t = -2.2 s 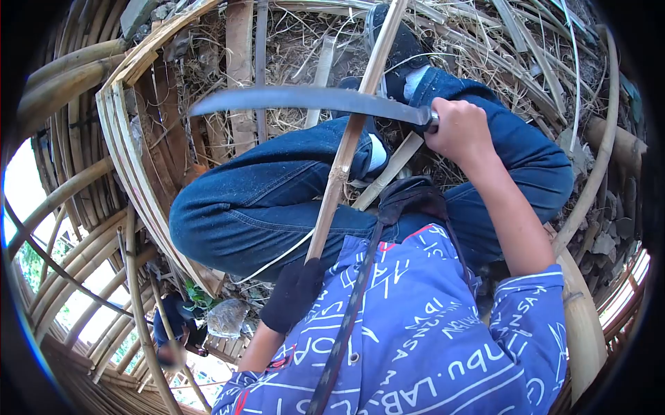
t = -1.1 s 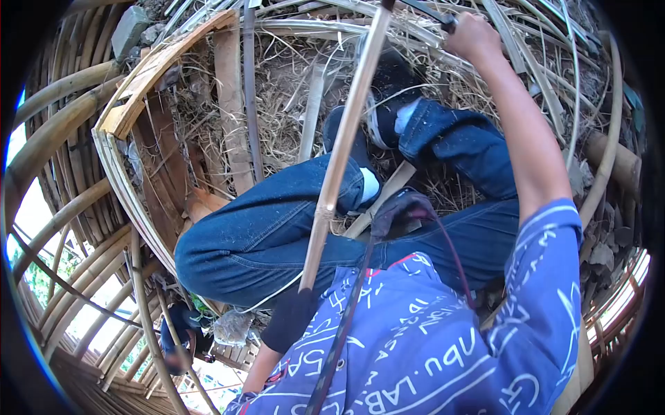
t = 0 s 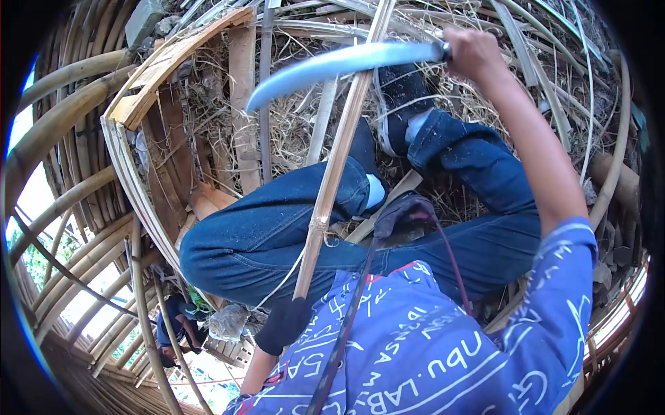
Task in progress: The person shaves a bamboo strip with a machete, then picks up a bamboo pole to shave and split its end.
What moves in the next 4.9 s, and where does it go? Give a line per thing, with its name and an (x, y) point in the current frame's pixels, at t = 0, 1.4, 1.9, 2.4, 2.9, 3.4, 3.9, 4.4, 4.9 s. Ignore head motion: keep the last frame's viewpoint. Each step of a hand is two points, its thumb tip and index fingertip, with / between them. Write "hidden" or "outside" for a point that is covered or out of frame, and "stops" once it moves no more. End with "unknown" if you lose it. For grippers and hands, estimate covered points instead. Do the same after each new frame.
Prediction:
machete: (348, 59) (341, 41) (412, 0) (347, 27) outside (386, 0) (477, 71) (365, 160) (304, 170)
long bamboo strip: (343, 140) (355, 130) (351, 129) (368, 118) (376, 94) (375, 84) (358, 124) (356, 154) (352, 165)
left hand: (308, 307)/(303, 310) (306, 310)/(305, 302) (299, 312)/(303, 301) (319, 298)/(325, 293) (318, 298)/(320, 295) (318, 292)/(316, 290) (316, 304)/(310, 300) (325, 301)/(316, 299) (326, 296)/(315, 292)
right hand: (451, 45)/(451, 38) (446, 39)/(447, 33) (455, 20)/(460, 19) (439, 64)/(443, 60) (482, 15)/(487, 16) (455, 89)/(457, 84) (440, 176)/(452, 176) (396, 240)/(408, 233) (380, 239)/(391, 234)

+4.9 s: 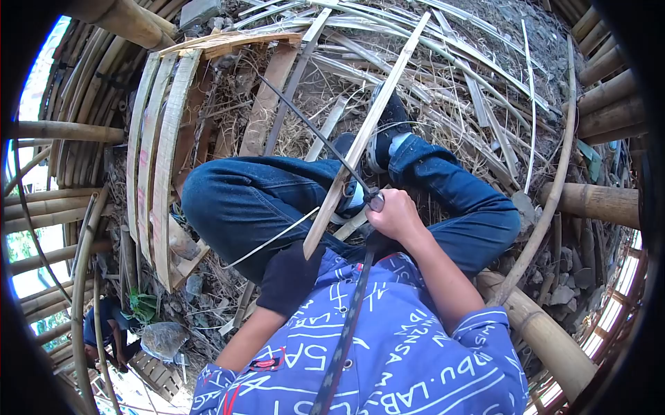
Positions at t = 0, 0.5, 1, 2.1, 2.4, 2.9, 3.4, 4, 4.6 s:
machete: (324, 140) (348, 123) (319, 127) (305, 159) (303, 154) (364, 148) (421, 141) (343, 130) (392, 88)
long bamboo strip: (368, 130) (361, 132) (370, 122) (352, 153) (351, 153) (344, 174) (340, 182) (354, 148) (357, 135)
left hand: (322, 248)/(307, 252) (323, 245)/(310, 251) (323, 254)/(332, 235) (317, 258)/(328, 242) (318, 256)/(327, 242) (319, 256)/(328, 242) (317, 262)/(325, 245) (324, 257)/(327, 244) (323, 257)/(327, 242)
right hand: (373, 206)/(380, 206) (374, 188)/(379, 182) (377, 185)/(382, 187) (384, 168)/(387, 162) (384, 165)/(387, 159) (394, 159)/(400, 155) (425, 150)/(430, 145) (416, 148)/(421, 142) (428, 118)/(431, 115)

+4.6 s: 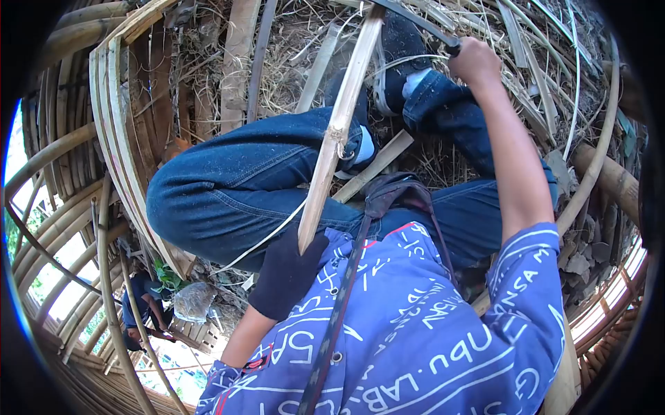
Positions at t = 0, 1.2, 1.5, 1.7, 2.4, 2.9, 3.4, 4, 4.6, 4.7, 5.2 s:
machete: (400, 10) (326, 21) outside (358, 8) (359, 20) outside outside outside (346, 18) (348, 33) outside
long bamboo strip: (353, 83) (343, 76) (344, 77) (350, 78) (346, 78) (326, 81) (313, 76) (328, 72) (325, 61) (331, 58) (326, 46)
left hand: (319, 252)/(323, 234) (298, 251)/(286, 252) (299, 249)/(290, 244) (298, 248)/(288, 243) (301, 255)/(290, 252) (295, 251)/(287, 258) (291, 251)/(283, 257) (289, 249)/(281, 255) (289, 246)/(283, 252) (289, 244)/(283, 250) (285, 243)/(276, 247)
right hand: (453, 52)/(458, 49) (425, 30)/(432, 24) (432, 15)/(436, 13) (444, 22)/(452, 18) (449, 19)/(453, 14) (451, 6)/(452, 2) outside outside (453, 33)/(454, 27) (451, 23)/(453, 20) (437, 5)/(442, 4)

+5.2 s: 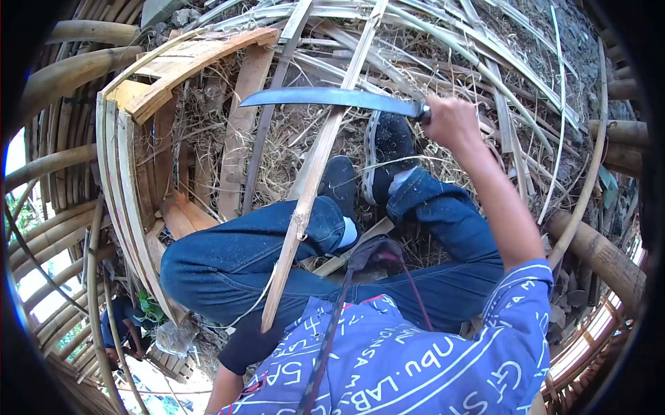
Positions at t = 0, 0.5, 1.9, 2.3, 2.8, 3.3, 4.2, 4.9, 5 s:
machete: (338, 96) (322, 117) (337, 140) (401, 35) (357, 77) (288, 187) (298, 203) (360, 53) (355, 53)
long bamboo strip: (324, 147) (333, 121) (363, 118) (362, 134) (334, 134) (319, 135) (323, 135) (326, 142) (325, 134)
left hand: (280, 321)/(271, 322) (285, 283)/(279, 285) (287, 289)/(274, 295) (277, 306)/(265, 313) (271, 302)/(260, 307) (268, 297)/(259, 301) (272, 293)/(266, 295) (273, 316)/(271, 307) (269, 319)/(268, 310)
right hand: (432, 110)/(436, 109) (410, 139)/(418, 133) (430, 156)/(436, 150) (468, 82)/(474, 83) (436, 126)/(442, 120) (381, 177)/(382, 173) (395, 193)/(395, 182) (425, 102)/(433, 101) (419, 116)/(428, 115)

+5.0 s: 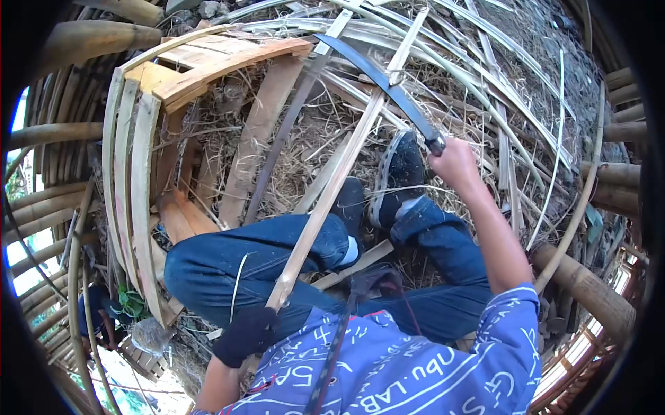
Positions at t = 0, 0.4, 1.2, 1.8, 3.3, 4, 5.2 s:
machete: (387, 83) (326, 172) (417, 99) (389, 100) (490, 192) (362, 253) (305, 256)
long bamboo strip: (348, 156) (352, 157) (364, 155) (353, 159) (361, 209) (436, 222) (423, 218)
left hand: (275, 330)/(276, 322) (284, 325)/(282, 320) (282, 328)/(283, 322) (279, 325)/(278, 323) (249, 356)/(252, 348) (290, 362)/(289, 356) (325, 334)/(327, 330)
right hand: (437, 151)/(444, 151) (399, 224)/(406, 225) (446, 185)/(450, 182) (439, 152)/(447, 152) (408, 297)/(417, 293) (395, 332)/(407, 328) (375, 292)/(386, 289)

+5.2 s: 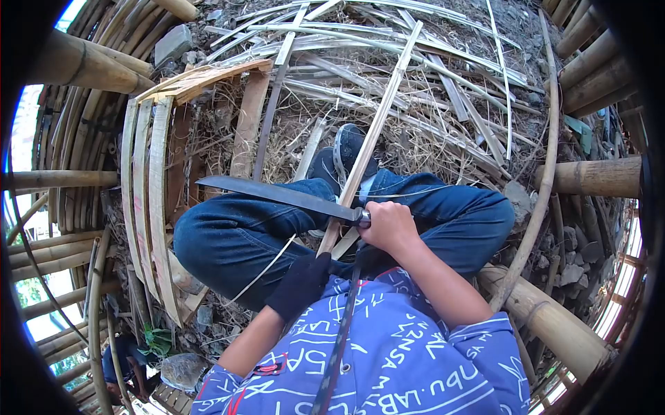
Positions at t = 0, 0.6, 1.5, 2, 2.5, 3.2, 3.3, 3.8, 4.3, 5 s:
machete: (291, 197) (294, 201) (392, 90) (324, 157) (305, 194) (395, 79) (401, 79) (432, 102) (496, 100) (475, 127)
long bamboo strip: (374, 132) (372, 143) (360, 156) (367, 142) (371, 143) (356, 161) (354, 165) (355, 152) (349, 159) (334, 156)
left hand: (326, 273)/(326, 265) (328, 270)/(325, 267) (299, 289)/(296, 295) (310, 274)/(309, 278) (328, 247)/(325, 260) (294, 296)/(292, 301) (293, 292)/(290, 301) (295, 300)/(293, 294) (307, 283)/(306, 282) (292, 239)/(279, 230)
right hand: (364, 220)/(374, 216) (376, 212)/(382, 207) (444, 122)/(452, 124) (386, 204)/(389, 205) (386, 200)/(391, 194) (434, 119)/(444, 122) (439, 122)/(447, 125) (442, 145)/(449, 148) (475, 178)/(481, 188) (470, 187)/(473, 193)

